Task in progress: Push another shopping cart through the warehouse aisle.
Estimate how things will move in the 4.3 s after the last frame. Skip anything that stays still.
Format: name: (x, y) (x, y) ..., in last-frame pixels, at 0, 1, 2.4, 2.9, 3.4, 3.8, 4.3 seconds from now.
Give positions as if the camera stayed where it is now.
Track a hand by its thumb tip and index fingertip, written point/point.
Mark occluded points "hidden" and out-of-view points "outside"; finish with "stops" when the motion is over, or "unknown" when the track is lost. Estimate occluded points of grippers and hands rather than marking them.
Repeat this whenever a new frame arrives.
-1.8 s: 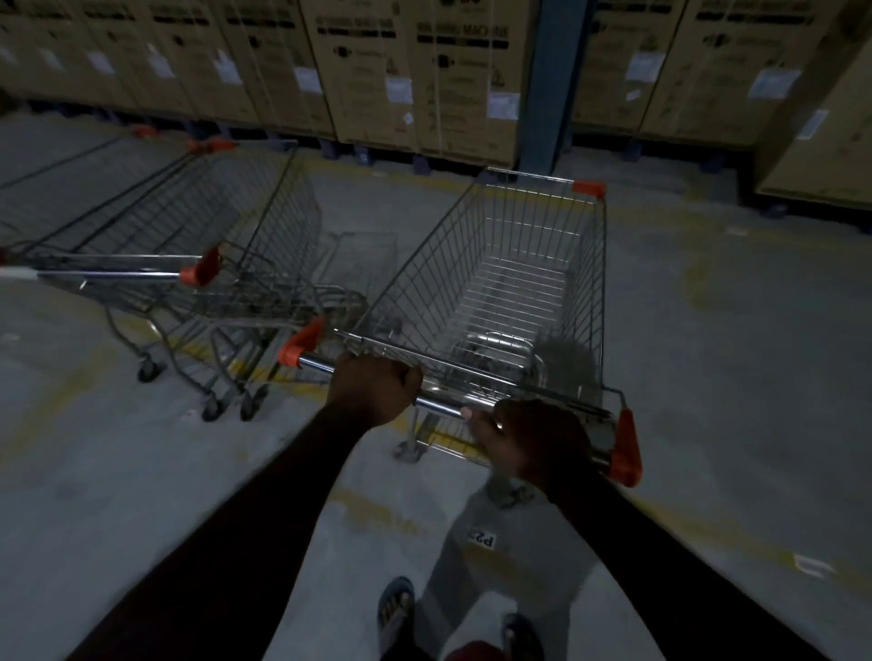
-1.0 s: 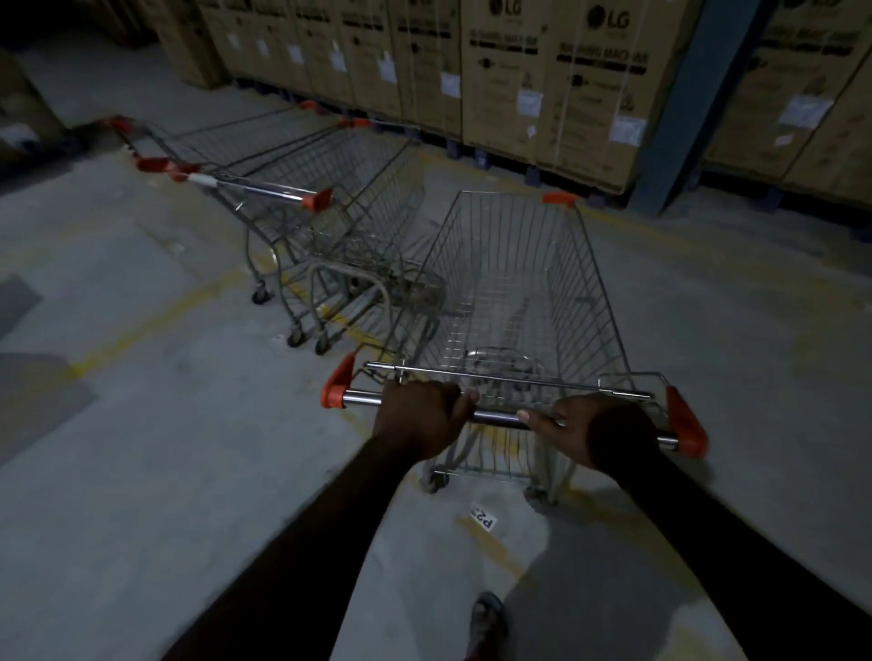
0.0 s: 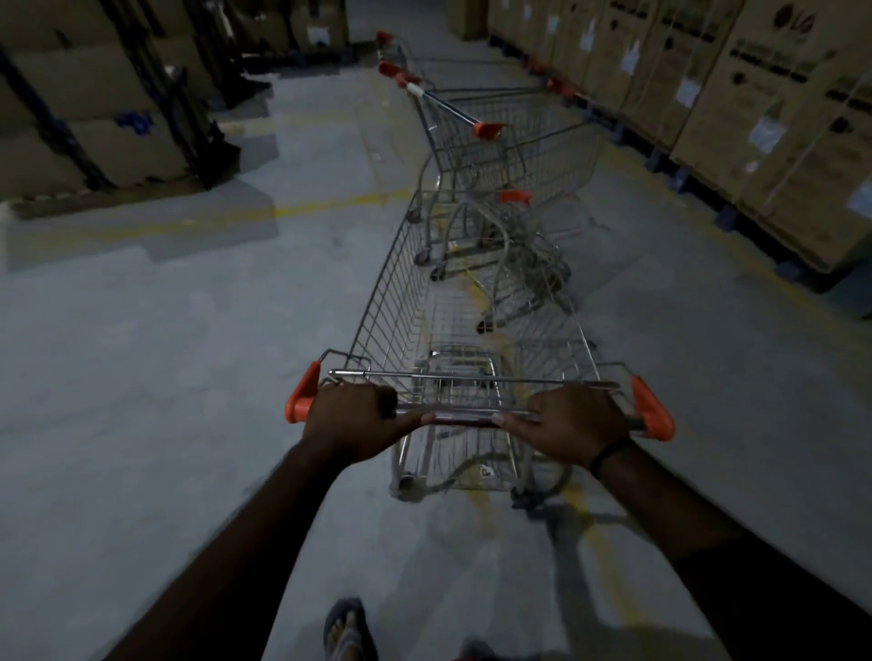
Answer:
wire shopping cart with orange trim: (466, 331) (162, 388) outside outside outside outside outside
left hand: (432, 413)/(373, 419) (178, 485)/(132, 527) outside outside outside outside outside
right hand: (497, 419)/(542, 423) (242, 447)/(282, 420) outside outside outside outside outside

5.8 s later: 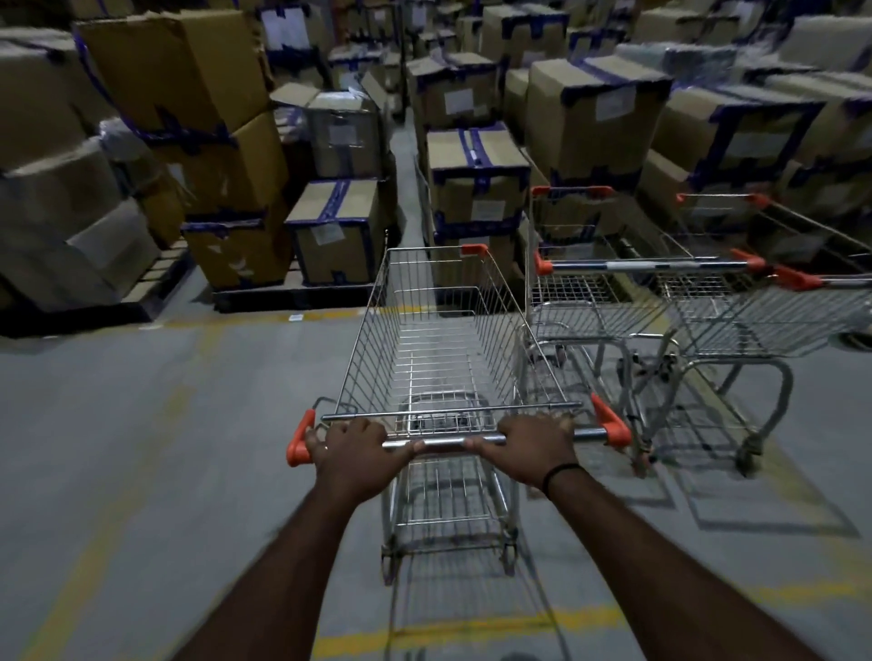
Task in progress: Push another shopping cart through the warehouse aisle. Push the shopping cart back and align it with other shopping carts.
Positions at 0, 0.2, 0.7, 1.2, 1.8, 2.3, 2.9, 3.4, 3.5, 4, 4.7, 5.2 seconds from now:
wire shopping cart with orange trim: (441, 368) (437, 331) (427, 261) (435, 245) (462, 234) (500, 223) (485, 343) hidden hidden hidden hidden hidden
left hand: (423, 438)/(386, 447) (424, 391)/(391, 403) (420, 309)/(393, 324) (421, 291)/(395, 310) (437, 273)/(425, 281) (404, 284)/(391, 294) outside unknown
right hand: (463, 436)/(505, 447) (462, 389)/(494, 397) (451, 307)/(484, 318) (448, 291)/(474, 306) (449, 269)/(460, 275) (408, 277)/(415, 280) outside unknown

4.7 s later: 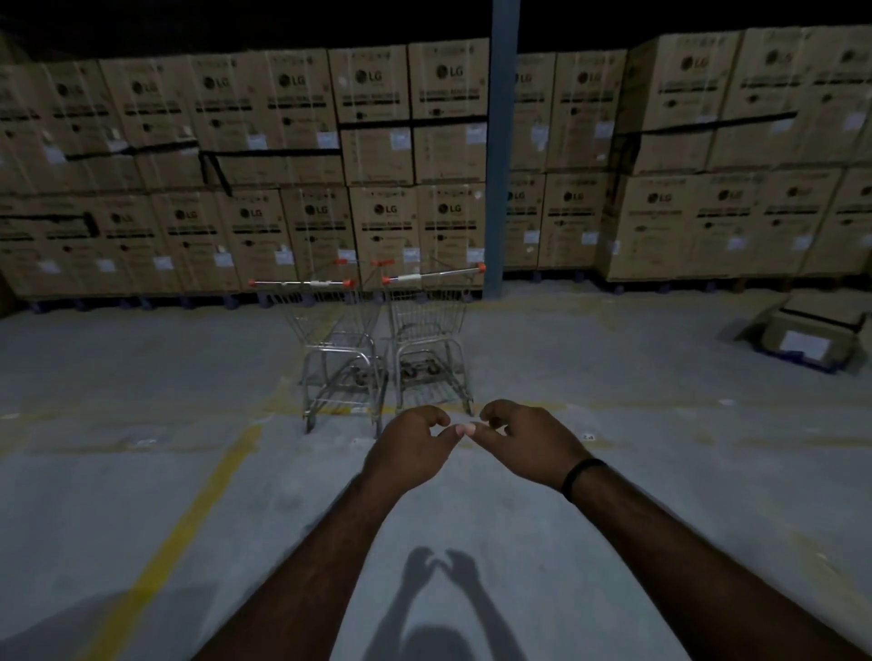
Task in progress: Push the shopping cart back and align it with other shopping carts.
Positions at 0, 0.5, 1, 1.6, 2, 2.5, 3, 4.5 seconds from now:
wire shopping cart with orange trim: (429, 316) (429, 316) (429, 316) (429, 316) (416, 304) (411, 317) (417, 318) (447, 358)
left hand: (465, 422)/(449, 426) (472, 318)/(464, 330) (480, 272)/(474, 282) (449, 251)/(446, 260) (432, 262)/(432, 264) (436, 264)/(425, 279) (453, 269)/(443, 282) (570, 300)/(571, 311)
right hand: (466, 423)/(482, 416) (474, 314)/(481, 319) (491, 254)/(495, 273) (454, 248)/(460, 255) (446, 256)/(452, 260) (441, 271)/(448, 278) (459, 271)/(463, 279) (573, 292)/(568, 298)

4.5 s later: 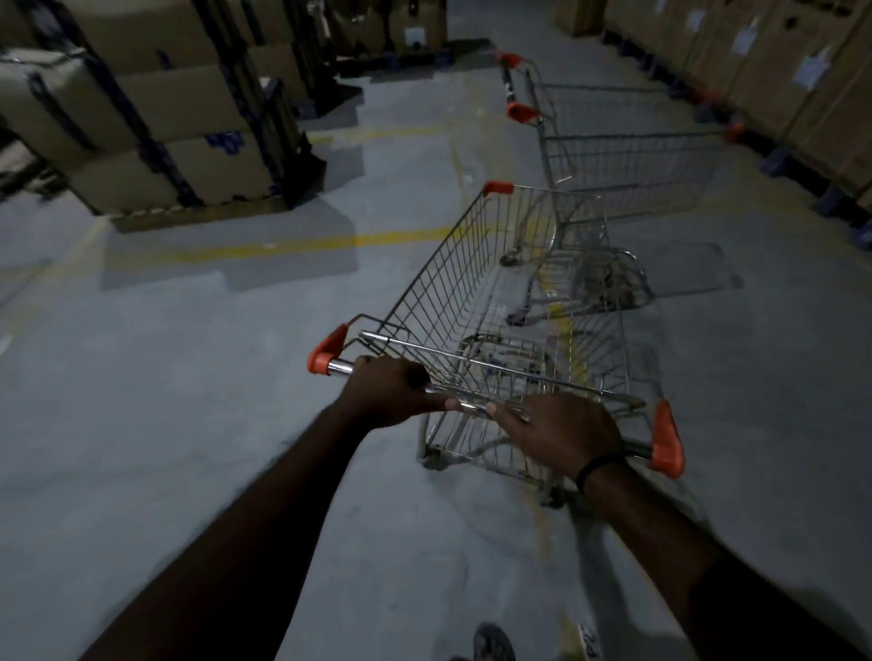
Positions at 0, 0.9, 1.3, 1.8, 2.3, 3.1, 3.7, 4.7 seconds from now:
wire shopping cart with orange trim: (518, 311) (300, 390) (166, 439) outside outside outside outside outside
left hand: (455, 398)/(410, 397) (162, 604)/(125, 606) outside outside outside outside outside outside
right hand: (494, 403)/(530, 419) (204, 590)/(284, 562) outside/(139, 627) outside/(12, 570) outside outside outside outside

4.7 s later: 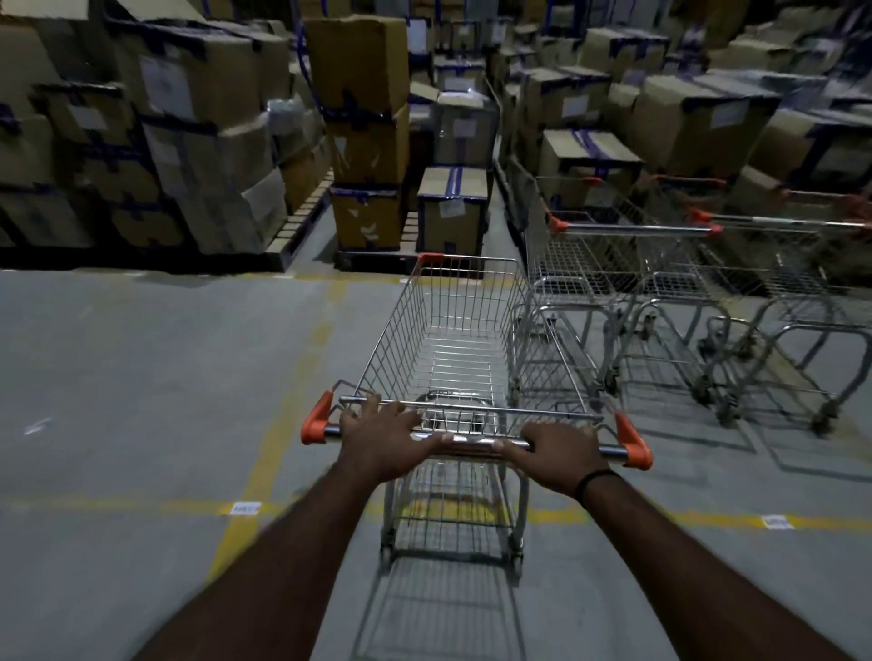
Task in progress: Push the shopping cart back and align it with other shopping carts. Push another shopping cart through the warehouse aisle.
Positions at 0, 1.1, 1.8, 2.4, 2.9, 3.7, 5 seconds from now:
wire shopping cart with orange trim: (461, 371) (485, 201) (483, 181) (472, 171) (466, 169) (539, 174) hidden
left hand: (449, 433)/(418, 421) (469, 236)/(449, 252) (459, 213)/(443, 228) (453, 201)/(437, 224) (460, 212)/(457, 215) (701, 235)/(726, 222) unknown
right hand: (493, 440)/(531, 453) (491, 252)/(509, 261) (480, 228)/(494, 241) (474, 214)/(487, 229) (483, 207)/(490, 216) (718, 224)/(750, 235) unknown

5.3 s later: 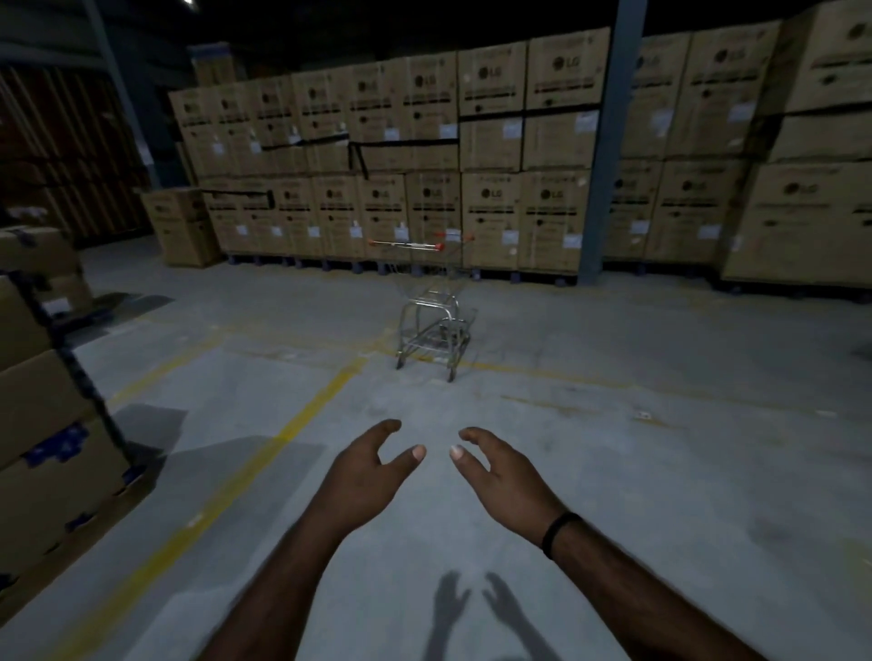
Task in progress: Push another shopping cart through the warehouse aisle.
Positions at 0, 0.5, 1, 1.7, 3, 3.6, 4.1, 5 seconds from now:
wire shopping cart with orange trim: (431, 281) (431, 281) (431, 281) (431, 281) (430, 266) (413, 257) (391, 260) (340, 275)
left hand: (421, 443)/(399, 417) (425, 310)/(414, 304) (402, 272)/(395, 271) (399, 242)/(395, 240) (400, 239)/(391, 247) (407, 238)/(395, 245) (401, 237)/(388, 248) (371, 249)/(362, 260)
right hand: (454, 445)/(460, 426) (448, 296)/(452, 296) (417, 262)/(421, 264) (420, 240)/(423, 243) (414, 245)/(419, 248) (421, 232)/(429, 243) (412, 235)/(423, 245) (380, 242)/(379, 253)

